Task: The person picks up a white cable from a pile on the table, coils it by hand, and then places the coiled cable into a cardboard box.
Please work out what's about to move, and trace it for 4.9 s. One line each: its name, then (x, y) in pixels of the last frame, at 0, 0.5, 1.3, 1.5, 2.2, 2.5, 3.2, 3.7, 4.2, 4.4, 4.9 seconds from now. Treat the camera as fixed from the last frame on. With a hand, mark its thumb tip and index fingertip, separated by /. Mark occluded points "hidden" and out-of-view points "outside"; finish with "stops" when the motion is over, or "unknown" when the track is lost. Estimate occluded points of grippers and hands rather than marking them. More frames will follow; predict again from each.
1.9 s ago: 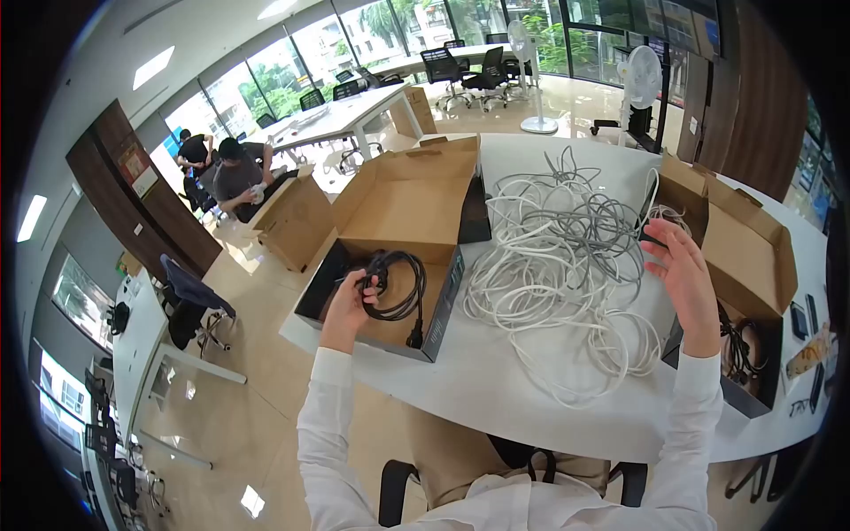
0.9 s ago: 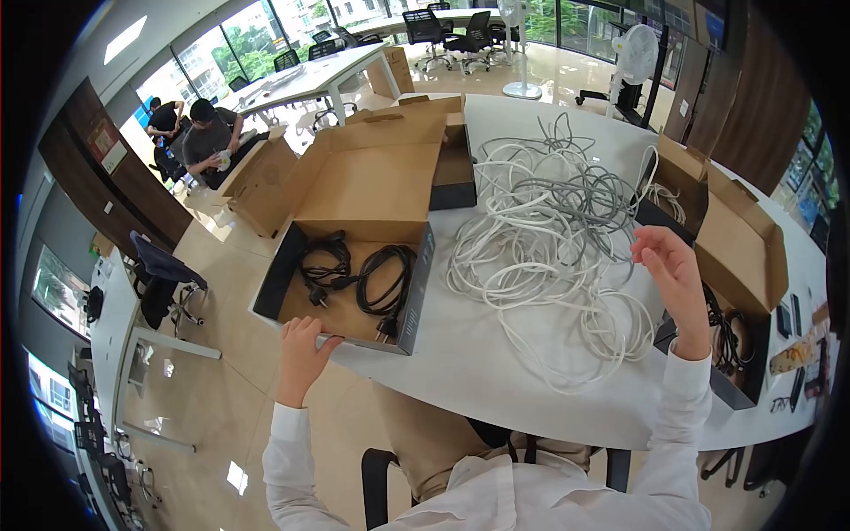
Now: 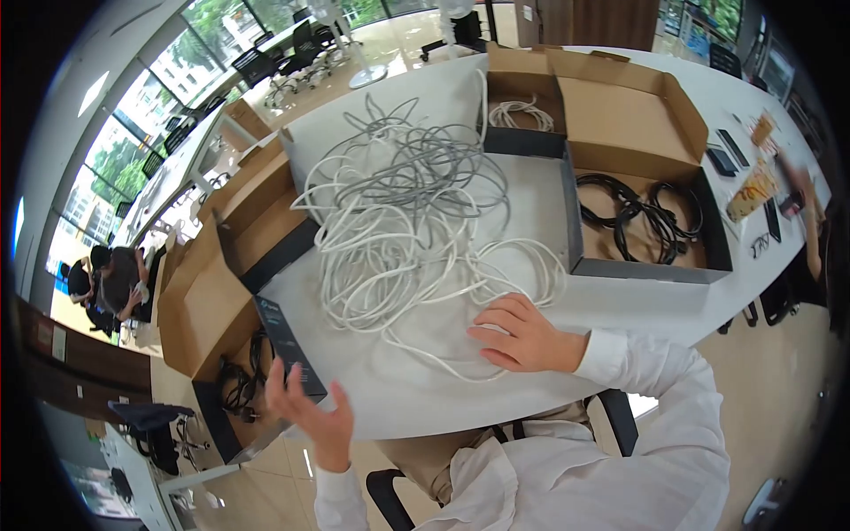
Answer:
short white cable: (517, 273) (517, 273) (510, 281) (510, 275) (562, 221) (497, 235) (419, 250) (395, 265) (402, 275) (410, 283) (416, 286)
long white cable: (436, 312) (436, 312) (419, 291) (416, 290) (415, 303) (394, 325) stops
left hand: (330, 382)/(294, 366) (459, 300)/(454, 269) (361, 266)/(360, 259) (350, 267)/(348, 263) (424, 298)/(400, 267) (483, 329)/(476, 303) (401, 286)/(406, 280) (327, 275)/(352, 275) (328, 272)/(355, 304) (338, 271)/(360, 311) (349, 275)/(366, 318)
right hand: (488, 351)/(474, 335) (513, 303)/(517, 269) (498, 342)/(480, 270) (503, 320)/(476, 272) (589, 207)/(574, 199) (532, 204)/(506, 212) (431, 217)/(427, 235) (419, 240)/(419, 251) (416, 258)/(415, 267) (422, 260)/(433, 271) (423, 251)/(409, 238)

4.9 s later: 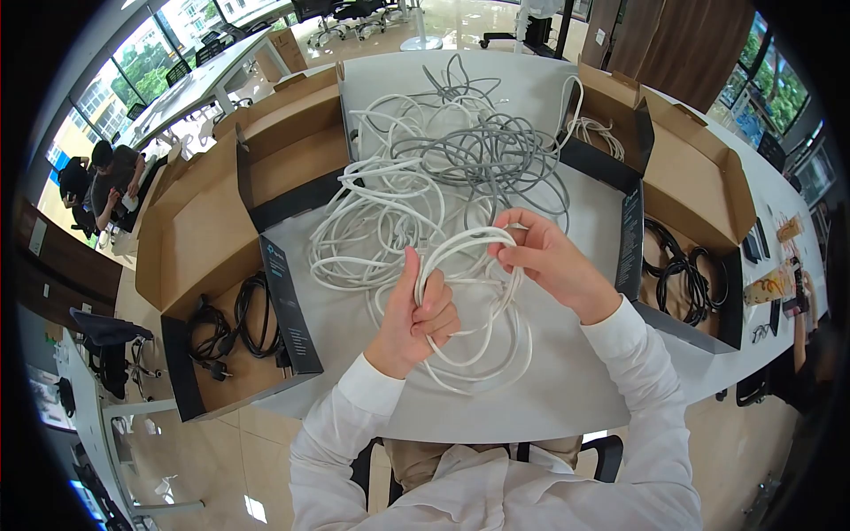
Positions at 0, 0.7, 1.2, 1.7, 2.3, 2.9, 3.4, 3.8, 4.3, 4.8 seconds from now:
short white cable: (466, 280) (469, 280) (488, 261) (505, 253) (517, 226) (476, 249) (478, 247) (491, 246) (508, 250) (570, 229)
left hand: (405, 248)/(418, 307) (399, 248)/(425, 284) (415, 252)/(444, 238) (403, 255)/(421, 261) (447, 275)/(472, 258) (388, 248)/(426, 243) (395, 250)/(434, 231) (406, 252)/(442, 241) (416, 251)/(425, 289) (417, 256)/(468, 247)
right hand: (506, 249)/(490, 228) (504, 235)/(486, 221) (544, 205)/(523, 215) (562, 196)/(536, 200) (587, 189)/(562, 189) (538, 225)/(517, 206) (533, 249)/(522, 204) (536, 241)/(539, 193) (538, 231)/(520, 206) (616, 235)/(587, 224)

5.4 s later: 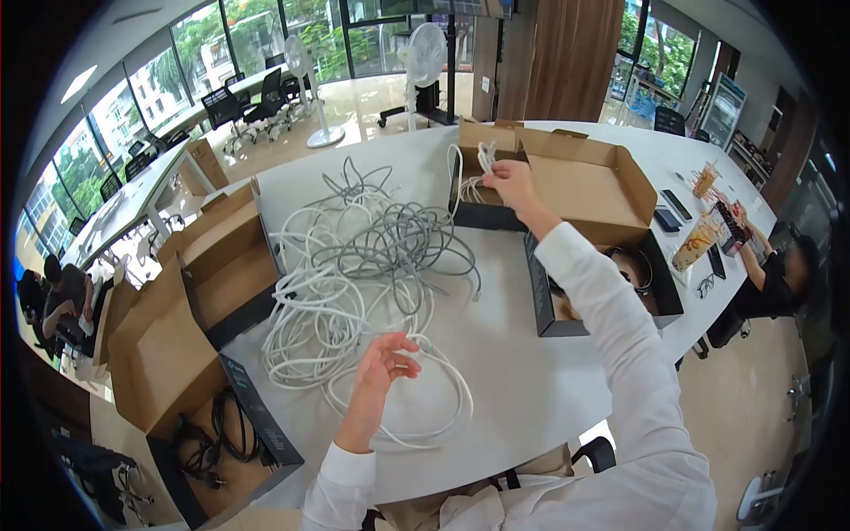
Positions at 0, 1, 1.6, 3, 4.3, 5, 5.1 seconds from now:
short white cable: (486, 162) (513, 187) (509, 191) (512, 200) stops
long white cable: (409, 378) (409, 378) (409, 378) (400, 395) (438, 377) (464, 386) (465, 387)
left hand: (374, 358)/(405, 338) (409, 376)/(434, 356) (424, 384)/(437, 360) (403, 377)/(413, 370) (407, 374)/(401, 344) (478, 425)/(480, 417) (479, 429)/(481, 422)
right hand: (483, 179)/(485, 171) (508, 186)/(508, 185) (475, 183)/(488, 187) (463, 385)/(433, 347) (499, 344)/(487, 326) (499, 339)/(460, 341) (487, 338)/(457, 340)

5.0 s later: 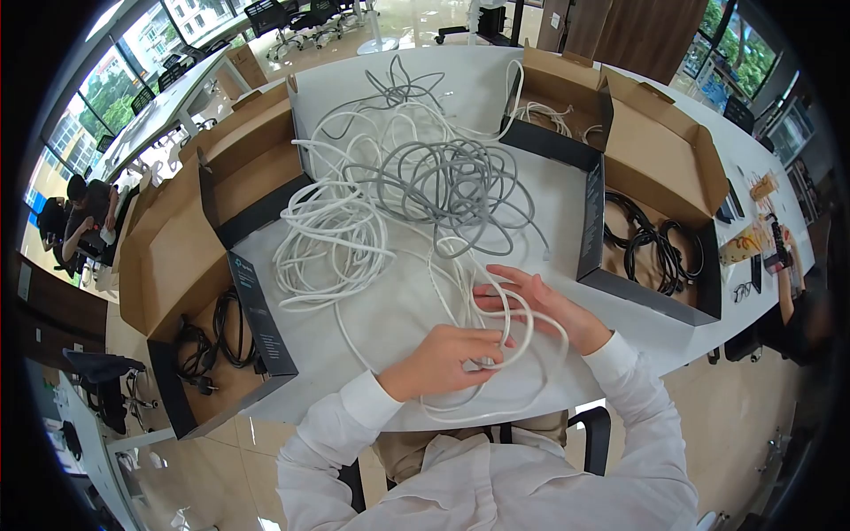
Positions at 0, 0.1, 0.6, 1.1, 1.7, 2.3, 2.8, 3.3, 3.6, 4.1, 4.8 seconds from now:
long white cable: (491, 325) (493, 326) (475, 325) (449, 185) (533, 145) (557, 203) (434, 285) (417, 282) (431, 279) (439, 260) (478, 311)
left hand: (492, 370)/(496, 361) (491, 374)/(496, 367) (490, 366)/(500, 365) (447, 313)/(391, 254) (425, 289)/(402, 243) (425, 288)/(432, 260) (409, 278)/(443, 258) (366, 259)/(399, 309) (372, 259)/(416, 293) (387, 272)/(422, 267) (355, 325)/(332, 308)
right hand: (538, 276)/(492, 268) (524, 272)/(489, 267) (446, 256)/(451, 263) (512, 96)/(502, 109) (647, 61)/(625, 52) (628, 152)/(610, 129) (448, 410)/(382, 310) (516, 168)/(522, 151) (508, 188)/(509, 191) (612, 143)/(612, 127) (548, 157)/(549, 145)

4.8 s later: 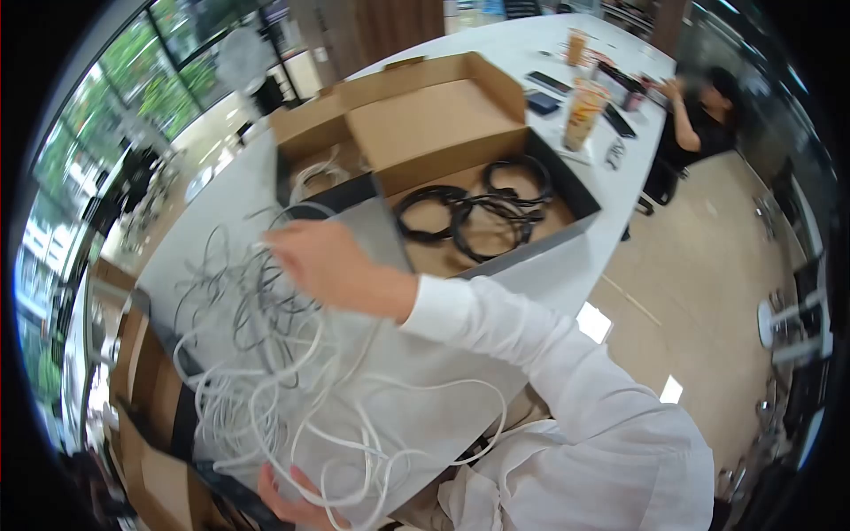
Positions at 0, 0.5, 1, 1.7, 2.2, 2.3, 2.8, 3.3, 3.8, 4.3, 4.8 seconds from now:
long white cable: (339, 412) (328, 389) (343, 389) (319, 359) (256, 366) (257, 369) (271, 420) (281, 385) (277, 399) (228, 394) (241, 381)
left hand: (286, 468)/(264, 467) (327, 440)/(284, 427) (281, 410)/(256, 391) (316, 333)/(296, 305) (105, 407)/(144, 433) (108, 408)/(145, 432) (138, 382)/(171, 405) (204, 372)/(181, 356) (157, 378)/(172, 373) (107, 438)/(89, 431) (127, 425)/(109, 422)
right hand: (288, 259)/(282, 248) (283, 261)/(271, 230) (287, 308)/(289, 277) (278, 234)/(266, 218) (360, 104)/(340, 106) (318, 159)/(306, 157) (260, 343)/(234, 308) (369, 106)/(348, 117) (293, 201)/(284, 193) (332, 312)/(291, 266) (295, 169)/(283, 165)

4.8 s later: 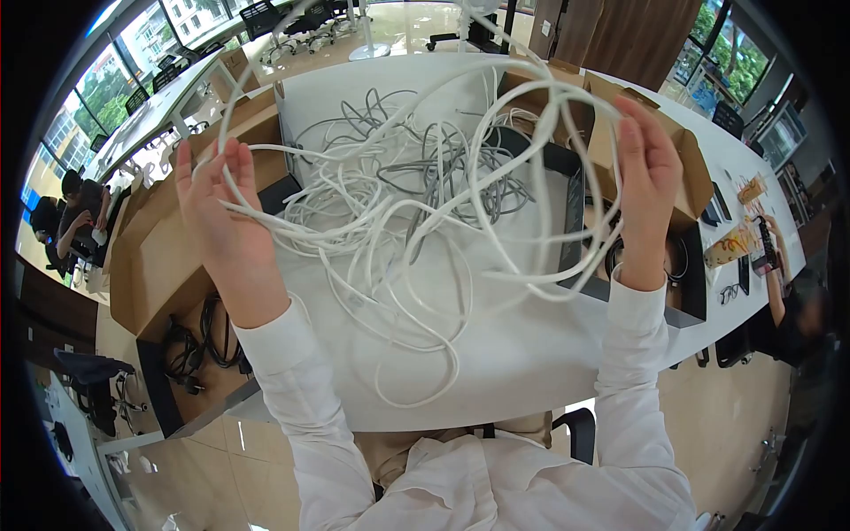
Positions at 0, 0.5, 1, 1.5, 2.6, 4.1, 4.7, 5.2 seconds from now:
long white cable: (445, 212) (444, 216) (489, 204) (477, 193) (467, 202) (450, 189) stops
left hand: (219, 159)/(191, 145) (272, 123)/(255, 106) (487, 222)/(484, 150) (448, 214)/(454, 213) (518, 280)/(511, 263) (490, 221)/(477, 200) (523, 245)/(524, 226) (426, 171)/(436, 151)
right hand: (630, 118)/(615, 106) (602, 131)/(597, 131) (602, 129)/(583, 131) (657, 128)/(636, 118) (619, 124)/(611, 115) (551, 183)/(525, 161) (540, 195)/(540, 128) (526, 187)/(536, 166)

